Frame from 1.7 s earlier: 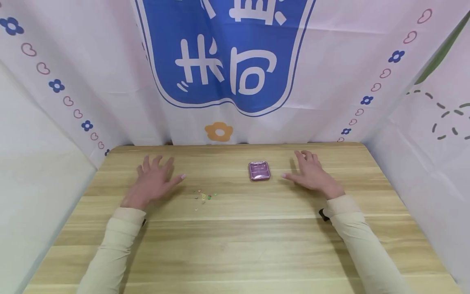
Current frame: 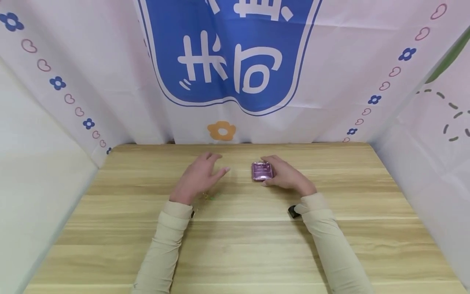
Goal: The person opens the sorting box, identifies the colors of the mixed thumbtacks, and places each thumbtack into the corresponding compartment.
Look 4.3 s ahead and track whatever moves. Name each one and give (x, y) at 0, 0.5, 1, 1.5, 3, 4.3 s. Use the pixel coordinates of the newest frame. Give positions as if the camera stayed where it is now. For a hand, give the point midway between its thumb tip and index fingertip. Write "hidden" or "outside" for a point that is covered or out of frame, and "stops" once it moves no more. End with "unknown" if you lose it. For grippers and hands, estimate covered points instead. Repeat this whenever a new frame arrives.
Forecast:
purple sorting box with clear lid: (262, 171) (261, 171) (250, 174) (241, 178) (241, 179) (247, 179)
left hand: (219, 163) (217, 165) (228, 172) (235, 178) (231, 171) (232, 166)
right hand: (257, 171) (256, 172) (245, 174) (235, 179) (235, 180) (241, 178)

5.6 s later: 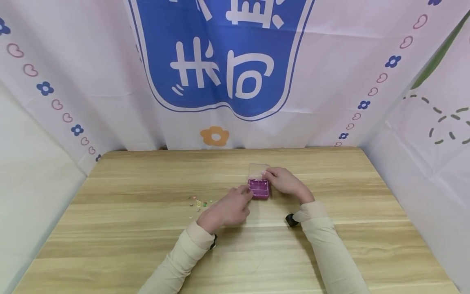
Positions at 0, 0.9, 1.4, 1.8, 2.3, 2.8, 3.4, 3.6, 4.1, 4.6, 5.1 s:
left hand: (244, 199) (247, 200) (234, 190) (218, 180) (197, 190) (189, 201) (191, 201) (192, 200) (193, 200) (193, 198) (194, 196)
right hand: (257, 176) (255, 190) stops

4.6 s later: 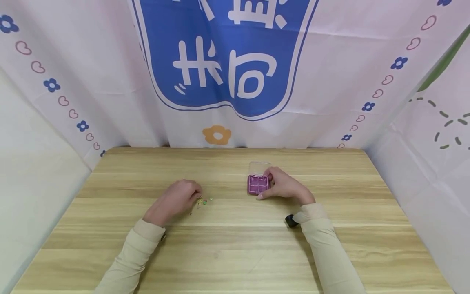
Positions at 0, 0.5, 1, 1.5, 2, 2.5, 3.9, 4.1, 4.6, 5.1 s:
small colored thumbtack: hidden (203, 194) (211, 188) (225, 187) (235, 187) (248, 179) hidden hidden hidden hidden
left hand: (194, 196) (195, 194) (204, 191) (218, 189) (228, 188) (241, 180) (254, 177) stops

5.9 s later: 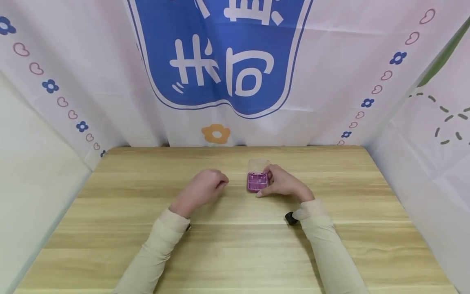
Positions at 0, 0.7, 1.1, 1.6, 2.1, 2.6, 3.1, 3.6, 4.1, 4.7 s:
small pale thumbtack: hidden hidden hidden hidden hidden (194, 188) (199, 189) (217, 186) (231, 183) (250, 176)
left hand: (217, 186) (191, 188) (181, 203) (182, 202) (181, 201) (188, 191) (193, 190) (209, 187) (221, 184) (243, 180)

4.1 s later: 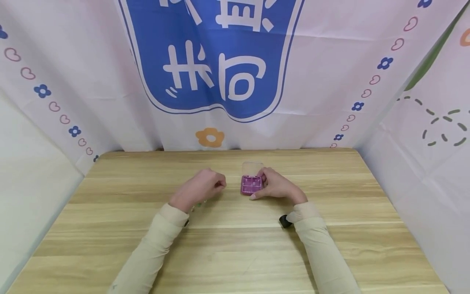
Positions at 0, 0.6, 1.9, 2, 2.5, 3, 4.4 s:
small pale thumbtack: (225, 186) (244, 179) hidden hidden (255, 180) stops
left hand: (216, 187) (237, 183) (253, 178) (253, 177) (248, 180) (239, 181) (191, 206)

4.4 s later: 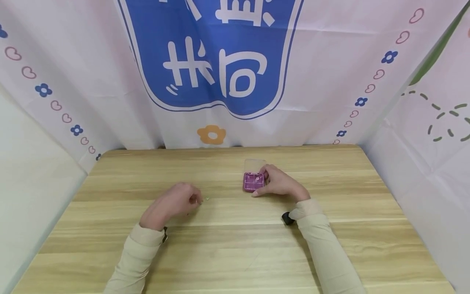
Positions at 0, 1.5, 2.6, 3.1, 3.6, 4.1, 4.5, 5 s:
small colored thumbtack: hidden hidden (196, 195) (198, 187) (208, 184) (229, 180) (249, 178) hidden
left hand: (193, 203) (184, 207) (189, 198) (192, 191) (201, 185) (222, 180) (243, 181) (251, 177)

